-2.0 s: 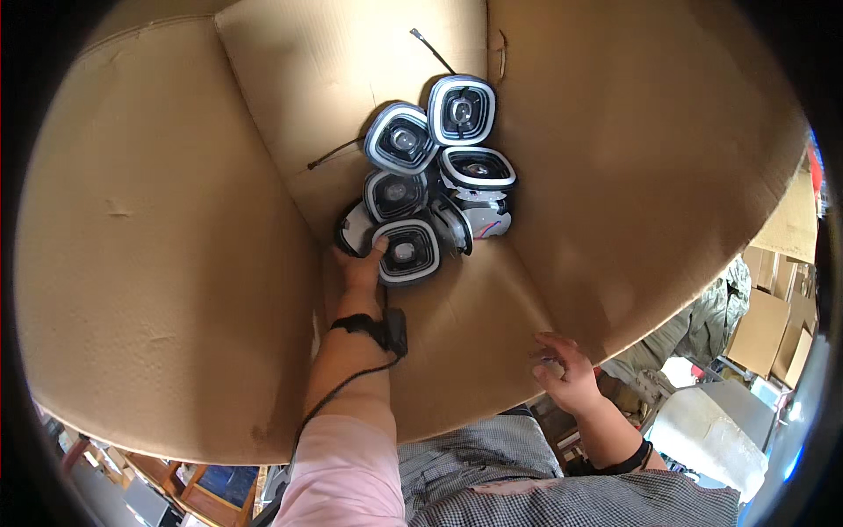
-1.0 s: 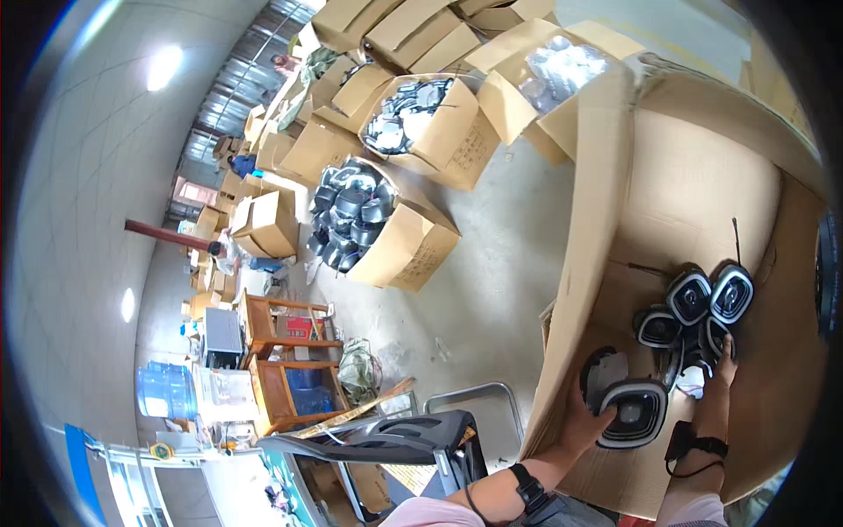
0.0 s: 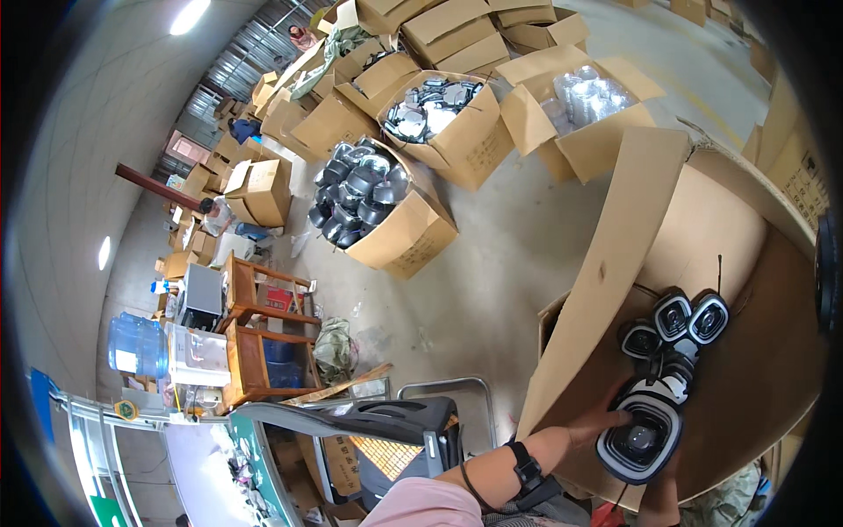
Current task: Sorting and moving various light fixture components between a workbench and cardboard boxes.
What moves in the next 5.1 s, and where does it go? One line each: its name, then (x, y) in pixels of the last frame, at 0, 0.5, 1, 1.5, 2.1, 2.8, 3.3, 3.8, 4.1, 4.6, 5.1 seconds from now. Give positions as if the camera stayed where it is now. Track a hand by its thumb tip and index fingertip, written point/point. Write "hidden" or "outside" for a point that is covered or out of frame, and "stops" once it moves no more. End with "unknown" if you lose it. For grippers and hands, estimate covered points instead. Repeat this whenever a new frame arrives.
bunch of black-and-white light fixtures: (639, 432) (610, 457) (514, 444) (472, 425) (461, 481) (557, 467) (558, 479) (559, 481) (560, 480) (586, 467) (609, 462)
square light fixture with wires: (673, 373) (671, 387) (628, 436) (592, 443) (586, 470) (624, 446) (622, 454) (621, 454) (618, 457) (624, 476) (595, 519)
stack of gray-backed light fixtures: (658, 382) (658, 382) (658, 382) (658, 382) (658, 382) (662, 374) (663, 373) (662, 374) (660, 377) (670, 391) (692, 418)
left hand: (631, 417)/(632, 378) (619, 427)/(621, 431) (597, 441)/(608, 416) (558, 434)/(559, 415) (534, 451)/(531, 431) (559, 463)/(574, 445) (565, 468)/(584, 446) (572, 457)/(586, 450) (583, 461)/(598, 449) (600, 452)/(620, 444) (575, 473)/(602, 477)
right hand: (680, 424)/(660, 400) (654, 442)/(661, 427) (643, 456)/(639, 443) (650, 423)/(648, 412) (634, 365)/(657, 351) (670, 385)/(685, 378) (657, 391)/(671, 379) (658, 394)/(672, 381) (665, 394)/(679, 387) (674, 424)/(686, 419) (684, 456)/(698, 450)

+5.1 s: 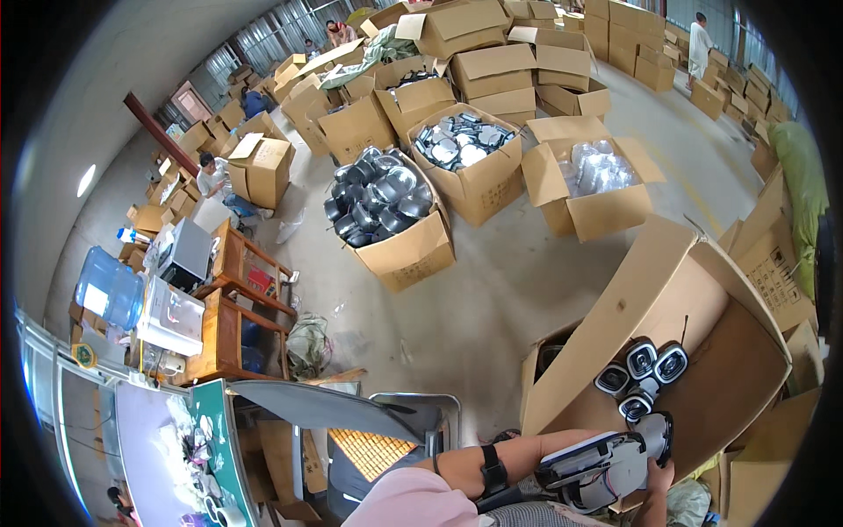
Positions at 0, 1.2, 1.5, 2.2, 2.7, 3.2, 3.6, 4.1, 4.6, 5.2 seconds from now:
bunch of black-and-white light fixtures: (584, 470) (527, 411) (553, 362) outside hidden outside outside hidden hidden hidden
square light fixture with wires: (626, 465) (609, 475) (600, 450) hidden hidden hidden hidden hidden hidden hidden
stack of gray-backed light fixtures: (653, 437) outside outside hidden hidden hidden hidden hidden hidden hidden
left hand: (597, 444)/(613, 449) (563, 359)/(567, 362) (650, 381)/(664, 375) unknown
right hand: (652, 460)/(662, 457) outside outside unknown

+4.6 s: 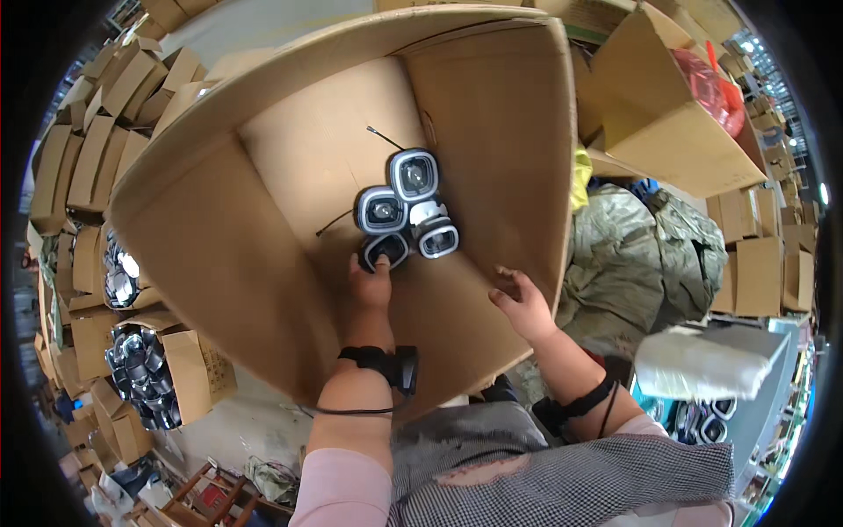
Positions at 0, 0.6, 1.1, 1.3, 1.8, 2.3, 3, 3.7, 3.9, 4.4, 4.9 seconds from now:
bunch of white-rimmed square lights: (389, 209) (398, 210) (427, 184) (434, 190) (352, 235) (374, 262) (398, 272) (442, 324) (426, 367) (392, 430) (575, 432)
stack of white-rimmed square lights: (433, 231) (437, 233) (430, 241) (437, 246) (438, 242) (432, 245) (433, 256) (509, 299) (522, 318) (544, 362) (627, 445)
left hand: (384, 255)/(355, 253) (381, 220)/(368, 219) (423, 178)/(407, 170) (427, 189)/(419, 180) (333, 245)/(334, 241) (351, 270)/(357, 264) (385, 277)/(380, 254) (414, 327)/(414, 320) (391, 372)/(397, 348) (348, 442)/(381, 429) (580, 465)/(592, 438)
right hand: (494, 294)/(499, 267) (446, 248)/(468, 231) (440, 254)/(455, 239) (448, 256)/(458, 241) (451, 243)/(457, 235) (441, 244)/(452, 232) (437, 252)/(443, 226) (520, 297)/(507, 267) (533, 321)/(509, 307) (568, 387)/(545, 363) (660, 483)/(667, 459)

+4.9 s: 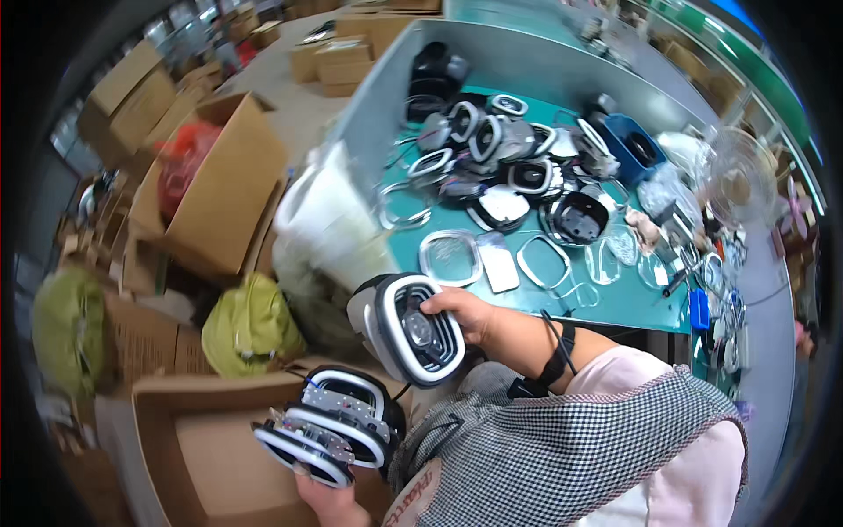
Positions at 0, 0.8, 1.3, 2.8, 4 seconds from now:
bunch of white-rimmed square lights: (329, 426) (425, 130) (401, 156) hidden hidden
stack of white-rimmed square lights: (408, 328) (503, 124) (462, 128) hidden hidden
left hand: (304, 458)/(305, 434) (423, 132)/(433, 143) (392, 450)/(382, 438) outside outside
right hand: (424, 309)/(402, 297) (536, 118)/(536, 121) (518, 86)/(514, 71) (328, 508)/(319, 505) outside

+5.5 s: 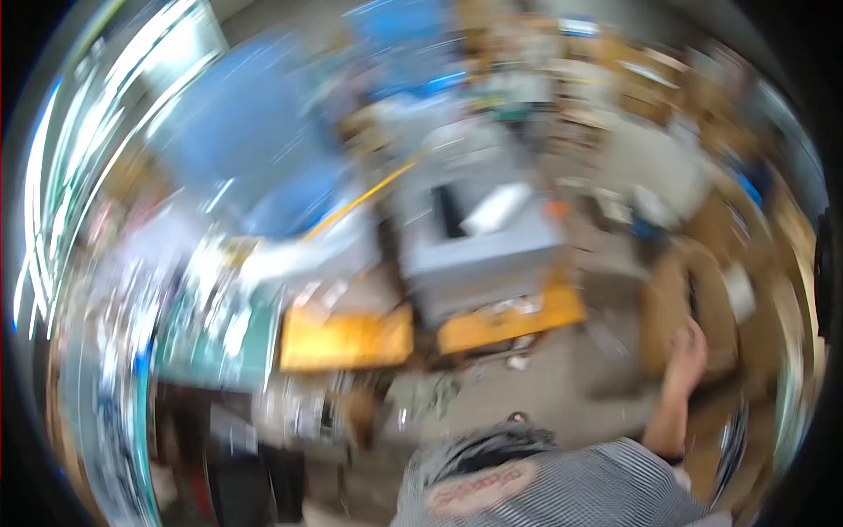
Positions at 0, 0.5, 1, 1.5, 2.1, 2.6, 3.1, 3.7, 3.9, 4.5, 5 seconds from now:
left hand: (208, 408)/(189, 417) outside outside (292, 489)/(291, 476) (503, 346)/(502, 339) (550, 268)/(532, 270) (636, 229)/(630, 235) (635, 158)/(622, 165) unknown
right hand: (685, 334)/(688, 323) (568, 279)/(566, 263) (488, 288)/(484, 274) (606, 312)/(604, 301) (733, 210)/(727, 205) (651, 109)/(647, 107) (611, 117)/(607, 118) (583, 96)/(580, 96) (567, 88)/(566, 87) (558, 91)/(556, 88) (584, 120)/(584, 120)

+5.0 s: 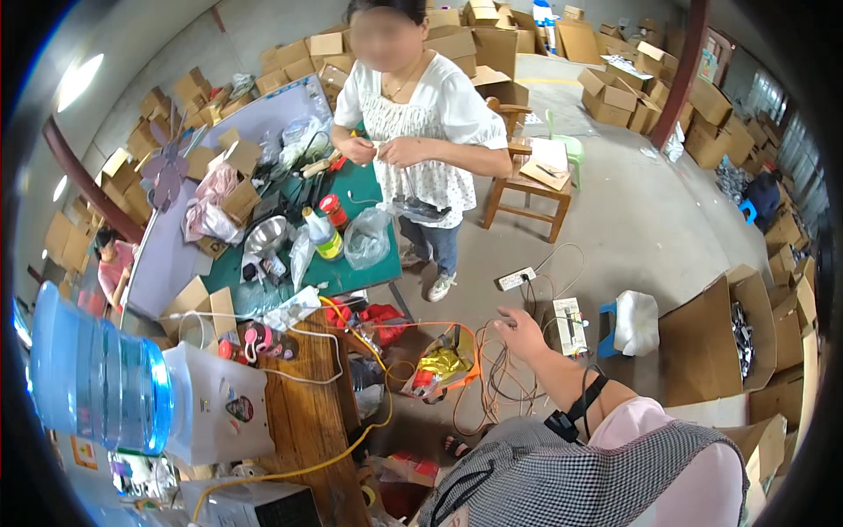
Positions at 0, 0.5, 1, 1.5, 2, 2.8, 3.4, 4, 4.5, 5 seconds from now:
left hand: outside outside/(354, 525) outside outside outside outside outside outside outside outside
right hand: (496, 324)/(501, 308) (499, 331)/(502, 320) (497, 333)/(497, 323) (502, 333)/(501, 323) (498, 325)/(497, 313) (459, 312)/(457, 297) (483, 318)/(481, 307) (347, 364)/(339, 357) (325, 401)/(316, 391) (367, 426)/(354, 416)

